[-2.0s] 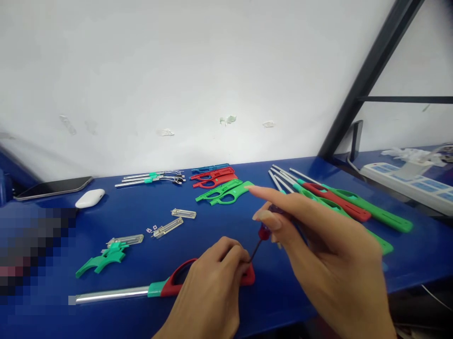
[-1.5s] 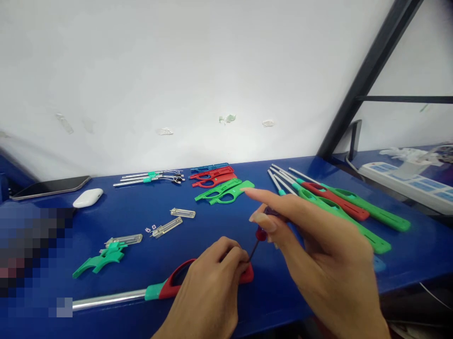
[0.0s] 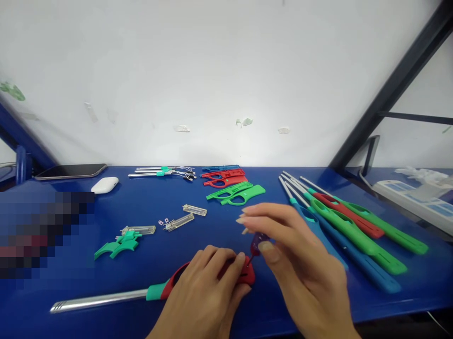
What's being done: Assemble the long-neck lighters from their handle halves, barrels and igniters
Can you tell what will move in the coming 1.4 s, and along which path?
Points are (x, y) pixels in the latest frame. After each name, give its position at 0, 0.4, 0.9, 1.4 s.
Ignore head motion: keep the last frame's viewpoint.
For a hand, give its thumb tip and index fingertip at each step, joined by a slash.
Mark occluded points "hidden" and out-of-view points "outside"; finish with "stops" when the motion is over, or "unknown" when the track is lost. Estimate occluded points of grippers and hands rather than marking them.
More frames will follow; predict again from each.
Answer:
right hand: (257, 243)/(238, 228) (265, 243)/(255, 228) (251, 251)/(235, 229) (253, 256)/(249, 244)

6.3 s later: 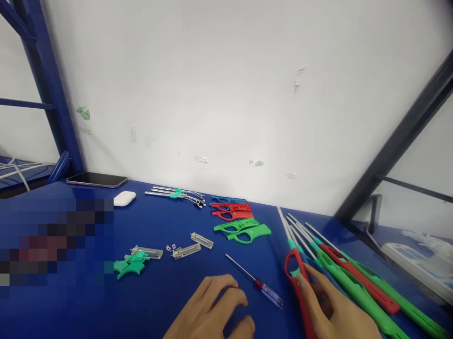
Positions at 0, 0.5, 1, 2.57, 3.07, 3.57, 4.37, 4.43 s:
green handle half: (236, 225) (236, 225) (238, 227) hidden hidden (217, 330) stops
green handle half: (251, 234) (251, 234) (252, 243) (258, 242) stops
metal barrel with teal collar and igniter wires: (174, 196) (174, 196) (174, 196) (171, 194) (133, 282) (139, 325) (144, 322) (144, 323)
right hand: (299, 276)/(296, 270) (268, 244)/(258, 235) (245, 234)/(244, 224) unknown

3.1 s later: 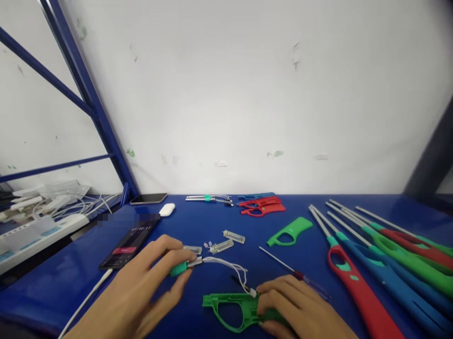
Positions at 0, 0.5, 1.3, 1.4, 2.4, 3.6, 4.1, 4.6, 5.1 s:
metal barrel with teal collar and igniter wires: (179, 268) (191, 305) stops
left hand: (178, 272)/(194, 261) (194, 302)/(206, 300) (196, 302)/(211, 295) (195, 304)/(213, 296) (177, 308)/(216, 298) (227, 301)/(238, 304) (224, 299)/(235, 312) (227, 301)/(235, 311) (222, 303)/(235, 313)

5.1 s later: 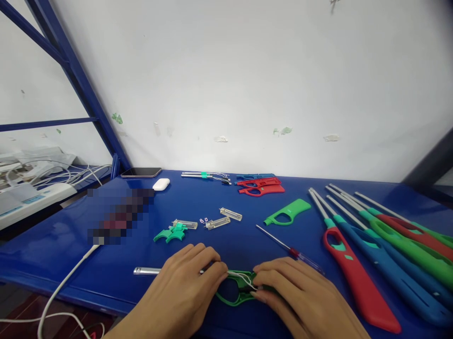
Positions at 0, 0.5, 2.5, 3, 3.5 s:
left hand: (216, 272)/(229, 281) (217, 264)/(226, 264) unknown

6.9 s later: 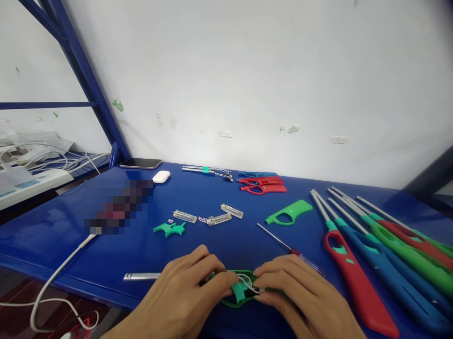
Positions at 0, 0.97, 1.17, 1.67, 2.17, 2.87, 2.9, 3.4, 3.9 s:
teal plastic trigger: (239, 291) (239, 287) (240, 287) (242, 292) (240, 288) (240, 293) (240, 293) (239, 282) (239, 282)
left hand: (224, 286)/(239, 281) (217, 272)/(235, 283) (217, 271)/(235, 284) (227, 276)/(233, 288) (224, 273)/(232, 281) (222, 273)/(233, 288) (221, 273)/(233, 288) (221, 270)/(238, 277) (206, 270)/(240, 273)
right hand: (265, 289)/(256, 293) (260, 291)/(264, 297) (259, 292)/(264, 300) (262, 291)/(272, 302) (258, 287)/(261, 296) (263, 292)/(257, 310) (263, 292)/(257, 309) (264, 287)/(253, 283) (263, 286)/(253, 289)

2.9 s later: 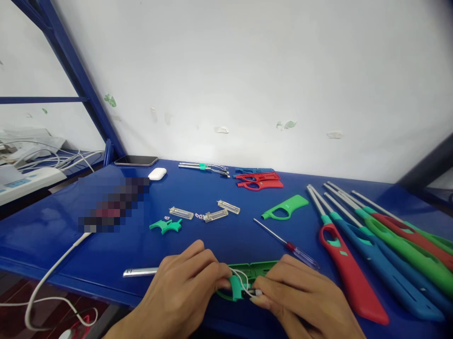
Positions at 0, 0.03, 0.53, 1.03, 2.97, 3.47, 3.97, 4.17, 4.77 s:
teal plastic trigger: (236, 287) (236, 287) (235, 276) stops
left hand: (218, 268)/(229, 282) (217, 268)/(229, 282) (217, 265)/(234, 272) (203, 266)/(236, 267) (217, 297)/(234, 275) (213, 296)/(234, 277) (210, 291)/(231, 273) (212, 293)/(231, 275) (207, 291)/(230, 273)
right hand: (258, 285)/(253, 302) (258, 285)/(253, 302) (260, 281)/(248, 277) (258, 279)/(249, 283) unknown

